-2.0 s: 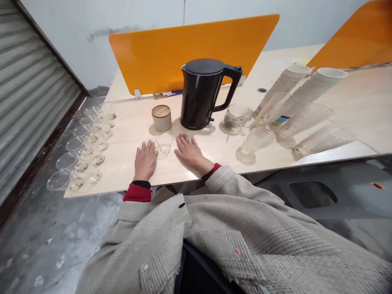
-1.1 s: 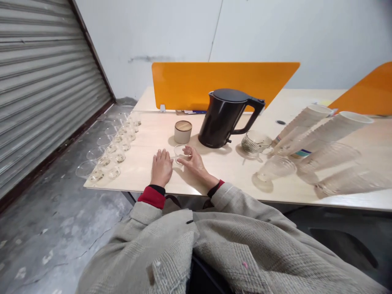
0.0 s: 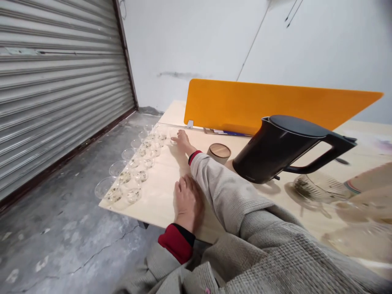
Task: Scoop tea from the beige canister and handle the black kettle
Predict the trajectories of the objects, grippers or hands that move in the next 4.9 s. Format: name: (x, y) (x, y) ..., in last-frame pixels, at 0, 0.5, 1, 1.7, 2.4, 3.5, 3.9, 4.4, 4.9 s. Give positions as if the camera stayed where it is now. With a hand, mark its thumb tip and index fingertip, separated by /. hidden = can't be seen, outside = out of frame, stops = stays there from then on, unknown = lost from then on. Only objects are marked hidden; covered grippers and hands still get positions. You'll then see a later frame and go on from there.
clear plastic cup: hidden hidden hidden (389, 238) (375, 232) (219, 177) (215, 178) stops
left hand: (191, 189)/(192, 178) (191, 189)/(191, 178) (194, 187)/(192, 179) (200, 184)/(192, 178) (200, 184)/(195, 178) (198, 187)/(193, 179) stops

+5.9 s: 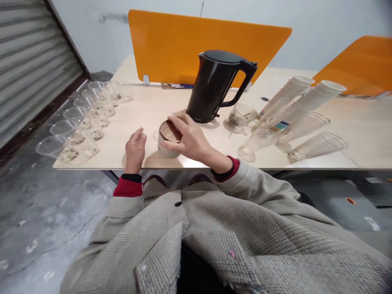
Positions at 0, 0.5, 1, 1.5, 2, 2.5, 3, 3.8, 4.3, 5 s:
round wooden lid: (170, 131) (166, 140) (168, 135) (198, 140) (201, 140) stops
long gold spoon: hidden hidden hidden hidden (245, 113) (247, 111) (258, 98) (183, 140) (185, 128) (182, 135)
left hand: (145, 134)/(144, 128) (171, 161)/(162, 131) (171, 158)/(160, 134) (172, 157)/(159, 135) (170, 156)/(158, 135) (171, 156)/(159, 134) (171, 157)/(159, 134) (174, 160)/(161, 134) stops
right hand: (161, 143)/(164, 118) (155, 150)/(162, 128) (158, 139)/(161, 123) (190, 143)/(195, 127) (246, 115)/(253, 107) (257, 108)/(251, 109) (277, 93)/(265, 96) (186, 136)/(183, 141) (200, 115)/(199, 123) (190, 123)/(192, 131)

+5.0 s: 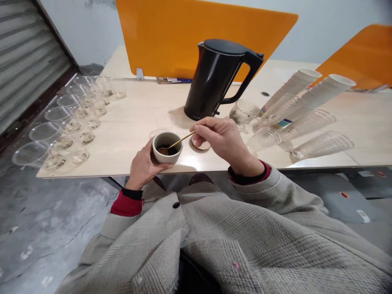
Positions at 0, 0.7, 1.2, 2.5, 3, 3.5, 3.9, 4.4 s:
long gold spoon: (181, 140) (182, 143) (183, 131) (187, 100) (188, 106) (258, 95) (251, 103) (244, 111)
right hand: (190, 127)/(192, 135) (186, 133)/(187, 141) (199, 113)/(198, 123) (205, 89)/(202, 99) (205, 95)/(200, 102) (269, 92)/(260, 100) (241, 101)/(246, 105) (196, 140)/(201, 126)

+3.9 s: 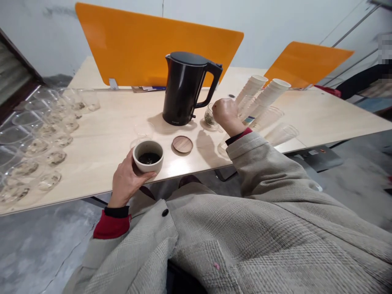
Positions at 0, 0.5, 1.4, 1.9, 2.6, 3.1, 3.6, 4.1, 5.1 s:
beige tea canister: (148, 158) (151, 160) (151, 162) (147, 166) (137, 163) (113, 114) (140, 115) stops
round wooden lid: (182, 145) (180, 145) (157, 148) (145, 158) (134, 154) (107, 99) (138, 103) stops
long gold spoon: (220, 107) (215, 114) (215, 114) (215, 114) (215, 114) (215, 114) (215, 114) (215, 114) hidden
left hand: (155, 170)/(137, 147) (157, 173)/(140, 149) (157, 174)/(142, 149) (156, 174)/(141, 149) (147, 170)/(123, 148) (121, 119)/(100, 102) (146, 120)/(134, 104) (146, 122)/(136, 103) (114, 116)/(102, 107)
right hand: (211, 106)/(216, 109) (177, 145)/(180, 131) (152, 156)/(148, 132) (139, 170)/(135, 147) (179, 143)/(170, 125) (181, 146)/(173, 147) (179, 148)/(173, 152) (178, 150)/(172, 149) (211, 120)/(208, 108)

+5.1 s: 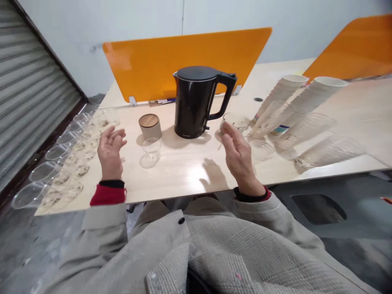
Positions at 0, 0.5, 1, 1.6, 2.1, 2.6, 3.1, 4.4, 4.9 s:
black electric kettle: (194, 102) (194, 102) (195, 120) (198, 152) (192, 156) (192, 153) (189, 154) (188, 152) (187, 152)
left hand: (123, 136)/(116, 128) (173, 181)/(173, 168) (173, 176)/(170, 160) (190, 178)/(189, 154) (191, 180)/(189, 159) (187, 178)/(190, 157) (185, 177)/(190, 159) (182, 175)/(190, 159) (182, 174)/(190, 160)

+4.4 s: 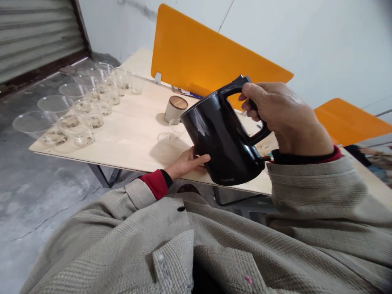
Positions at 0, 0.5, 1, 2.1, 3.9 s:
black electric kettle: (223, 138) (222, 138) (222, 137) (230, 103) hidden
left hand: (212, 156)/(211, 147) (212, 155)/(211, 149) (213, 156)/(210, 148) (207, 152)/(199, 141) (209, 155)/(204, 148)
right hand: (242, 89)/(244, 104) (240, 88)/(243, 105) (246, 91)/(246, 105) (282, 87)/(265, 106) unknown

